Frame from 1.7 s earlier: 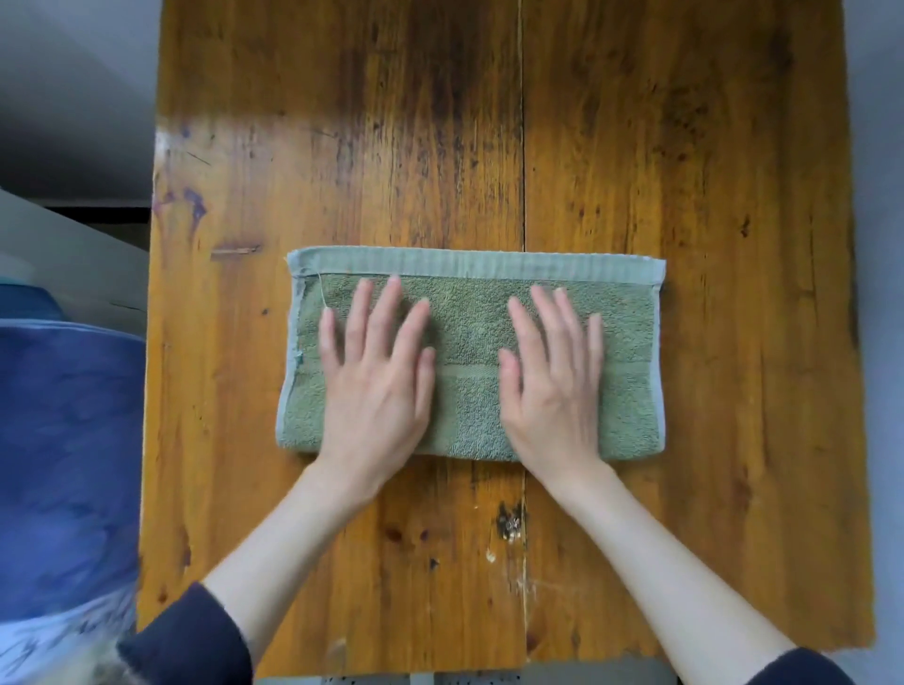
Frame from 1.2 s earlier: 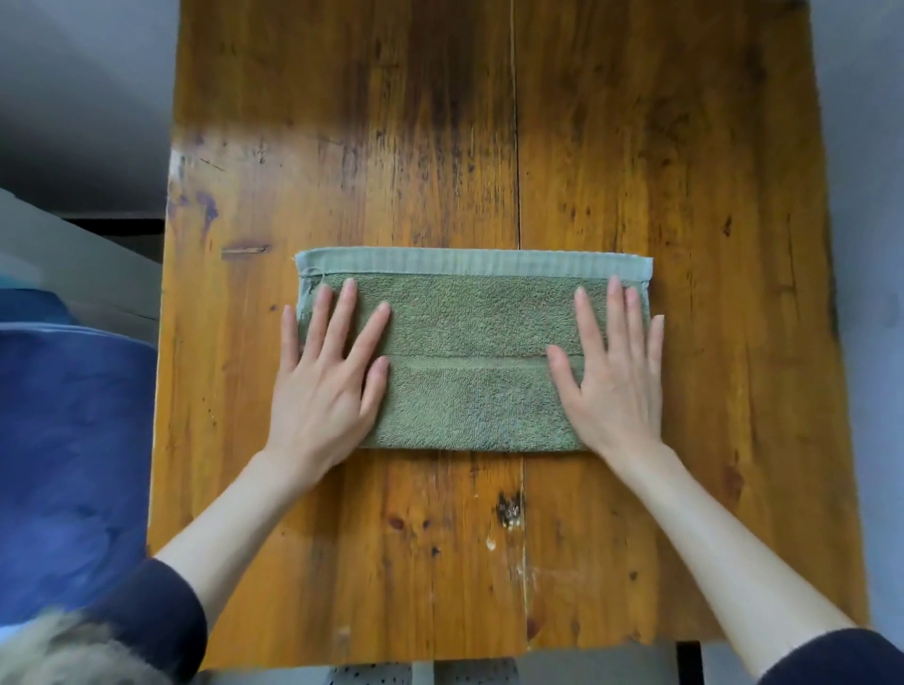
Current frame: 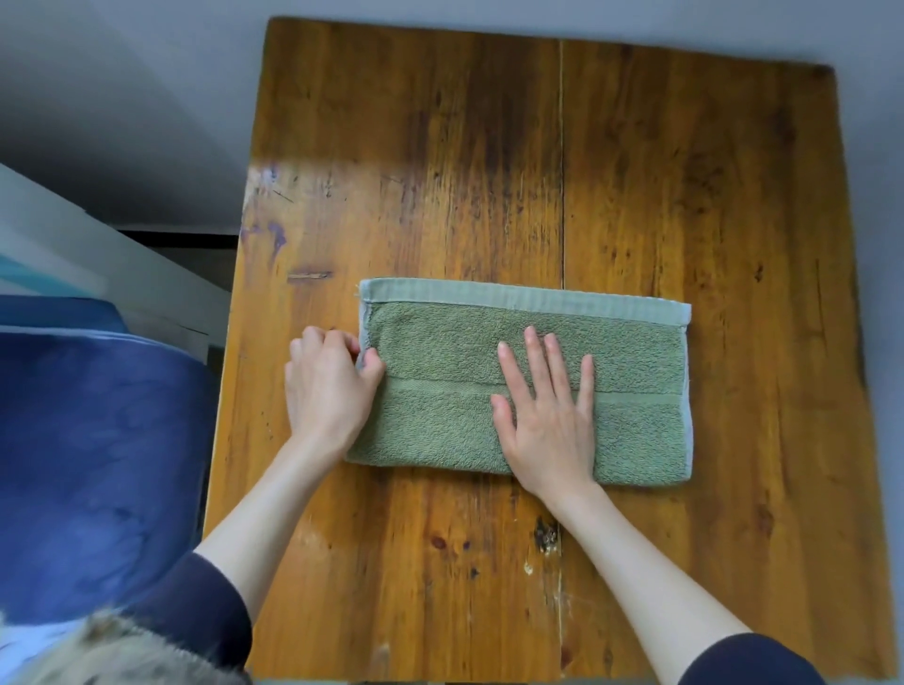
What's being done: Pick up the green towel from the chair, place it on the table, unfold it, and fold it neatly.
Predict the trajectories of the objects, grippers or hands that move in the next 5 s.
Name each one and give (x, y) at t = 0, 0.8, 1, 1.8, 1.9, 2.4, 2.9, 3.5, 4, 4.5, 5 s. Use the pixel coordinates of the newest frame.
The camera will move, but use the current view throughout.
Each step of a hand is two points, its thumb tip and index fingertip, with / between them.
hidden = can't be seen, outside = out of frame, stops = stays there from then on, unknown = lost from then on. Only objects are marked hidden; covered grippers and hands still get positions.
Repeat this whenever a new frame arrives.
green towel: (520, 383) (493, 344) (556, 349) (570, 354) stops
left hand: (365, 344)/(351, 349) (364, 253)/(359, 267) (502, 248)/(494, 265) (644, 346)/(631, 340) (649, 339)/(644, 335) (570, 363)/(555, 312) (588, 381)/(562, 320) (595, 383)/(585, 329) (569, 312)/(557, 260) (508, 320)/(492, 262) (495, 346)/(509, 316)
right hand: (498, 394)/(508, 342) (506, 366)/(514, 313) (613, 393)/(609, 353) (655, 404)/(630, 393) (649, 393)/(627, 391) (650, 344)/(656, 364) (648, 300)/(645, 326) (628, 419)/(636, 375) (608, 328)/(632, 275) (645, 360)/(675, 314) (635, 347)/(640, 359)

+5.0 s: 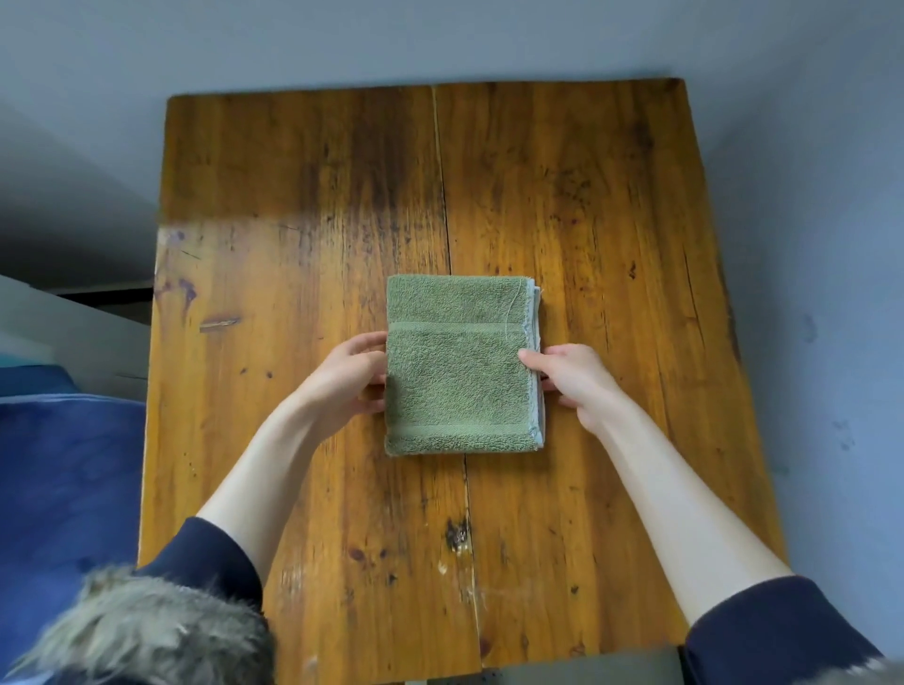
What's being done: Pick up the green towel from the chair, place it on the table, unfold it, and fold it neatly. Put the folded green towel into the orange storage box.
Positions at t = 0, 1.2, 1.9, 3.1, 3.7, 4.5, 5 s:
green towel: (463, 364) outside outside outside outside stops
left hand: (389, 367)/(404, 338) outside/(130, 665) outside outside outside outside outside
right hand: (519, 352)/(523, 363) (294, 620)/(276, 587) outside outside outside outside outside

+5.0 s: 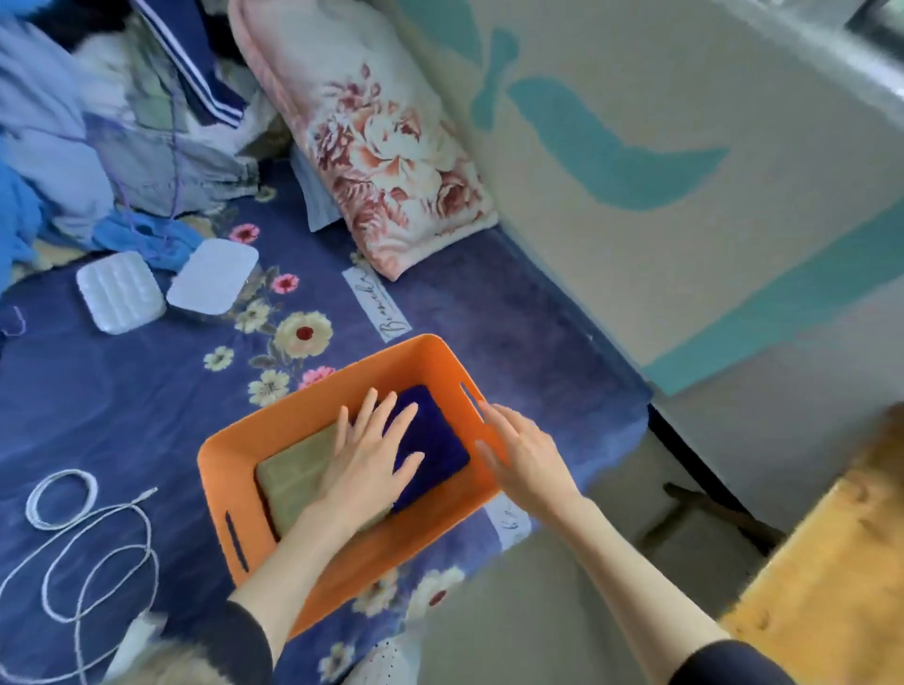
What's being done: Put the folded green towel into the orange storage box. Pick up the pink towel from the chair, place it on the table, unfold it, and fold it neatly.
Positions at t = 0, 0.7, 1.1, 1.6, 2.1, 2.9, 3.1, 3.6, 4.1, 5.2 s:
left hand: (418, 444)/(410, 393) outside outside unknown
right hand: (479, 442)/(476, 400) outside unknown

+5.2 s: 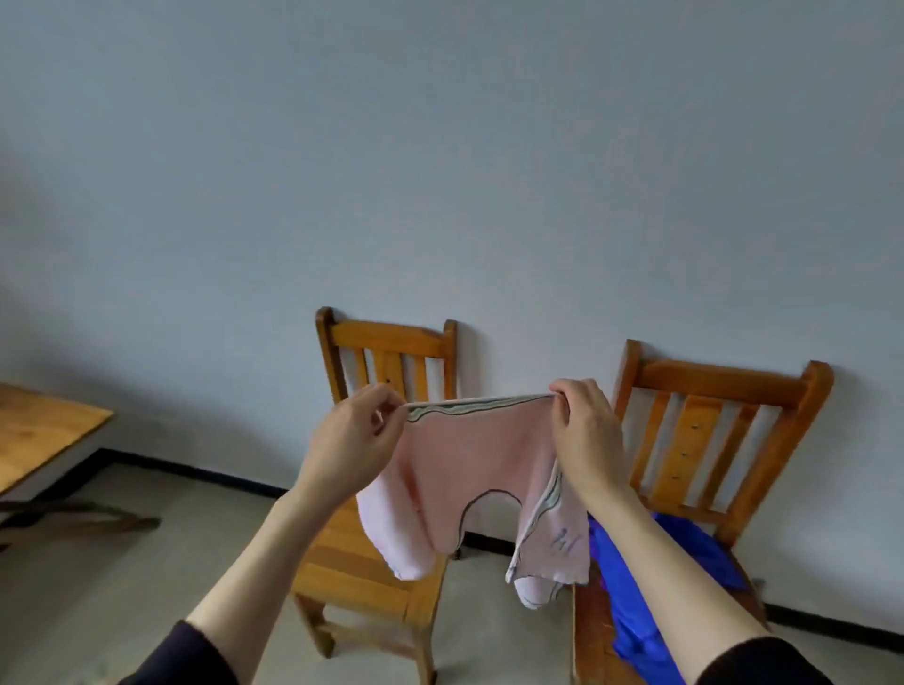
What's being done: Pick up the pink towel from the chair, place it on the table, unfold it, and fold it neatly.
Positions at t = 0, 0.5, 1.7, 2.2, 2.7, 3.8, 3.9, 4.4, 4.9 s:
pink towel with striped border: (476, 466) (141, 493) outside outside outside outside outside outside outside
left hand: (406, 404)/(404, 415) outside outside outside outside outside outside outside outside
right hand: (560, 397)/(553, 389) (252, 341)/(254, 342) outside outside outside outside outside outside outside

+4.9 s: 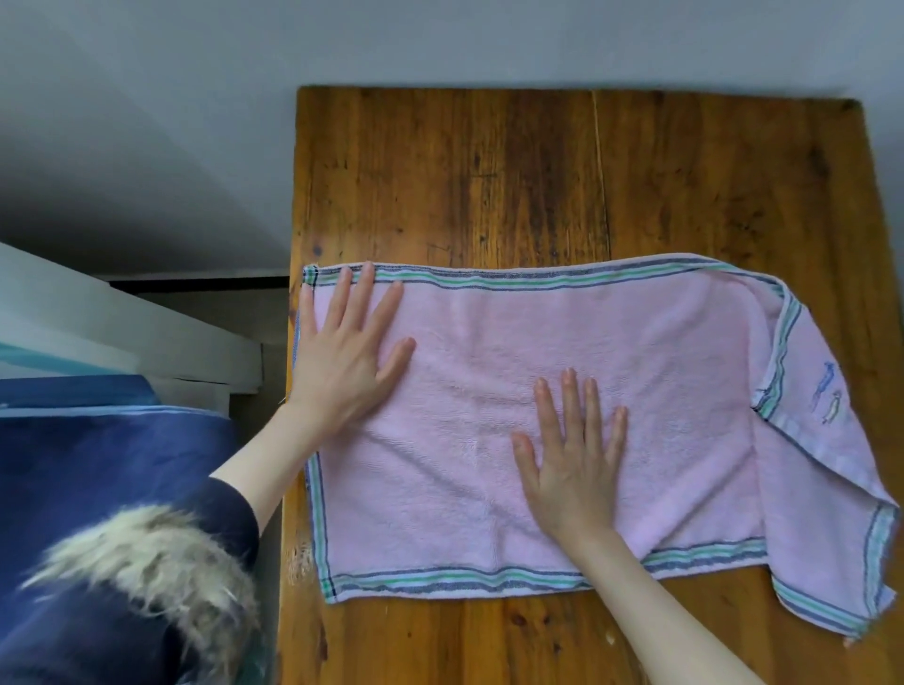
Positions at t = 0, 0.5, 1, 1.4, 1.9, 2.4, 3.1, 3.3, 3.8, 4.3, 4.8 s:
pink towel with striped border: (579, 427) (576, 422) (573, 420) (564, 411) (611, 430) (647, 421) (633, 420) (639, 416) (656, 416) (647, 422) (576, 416)
left hand: (405, 336)/(391, 283) (395, 490)/(390, 434) (412, 481)/(402, 424) (632, 452)/(625, 406) (779, 424)/(753, 373) (800, 426)/(768, 377) (830, 442)/(851, 378) (855, 427)/(884, 365) (872, 504)/(857, 433) (835, 458)/(838, 481) (795, 475)/(802, 485)
right hand: (518, 428)/(542, 381) (447, 497)/(470, 436) (538, 489)/(548, 437) (763, 448)/(794, 411) (892, 386)/(870, 398) (892, 392)/(890, 409) outside outside outside outside outside/(891, 321)

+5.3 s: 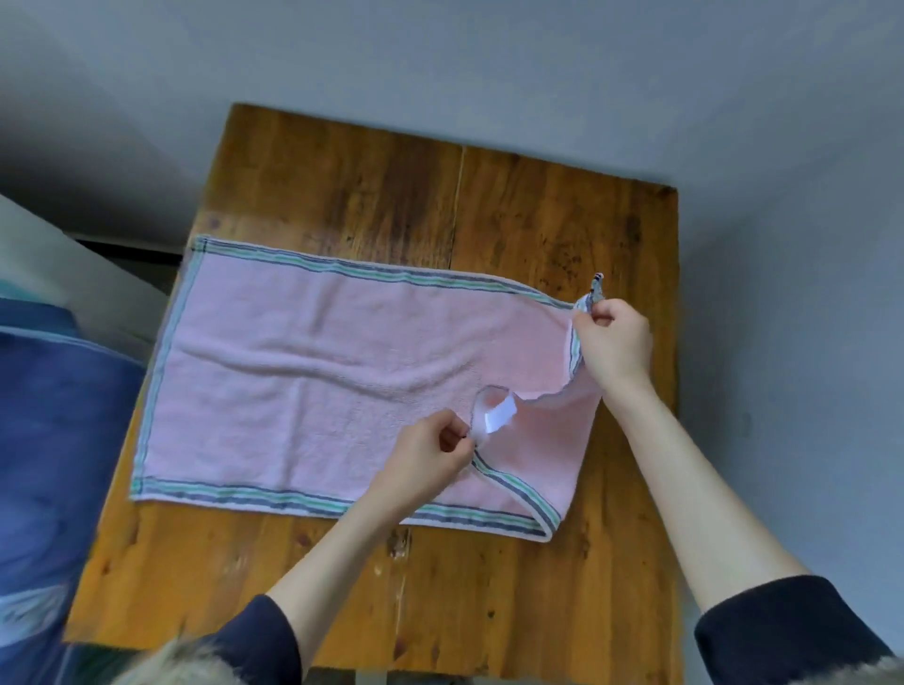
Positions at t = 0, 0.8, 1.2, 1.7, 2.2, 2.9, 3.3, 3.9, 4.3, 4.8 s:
pink towel with striped border: (388, 395) (246, 408) (305, 386) (355, 389) (438, 468) (454, 505) (454, 506) (452, 496) (450, 498) (418, 425)
left hand: (470, 439)/(467, 449) (111, 454)/(113, 462) (162, 456)/(155, 431) (227, 439)/(213, 394) (322, 399)/(337, 354) (349, 373)/(354, 375) (332, 376)/(337, 381) (347, 346)/(338, 349) (346, 362)/(336, 365) (247, 259)/(246, 279)
right hand: (579, 305)/(576, 310) (177, 245)/(180, 248) (342, 353)/(358, 308) (398, 399)/(428, 336) (481, 513)/(513, 487) (569, 383)/(580, 375) (586, 382)/(590, 384) (568, 354)/(567, 352) (557, 352)/(552, 351) (649, 325)/(634, 329)

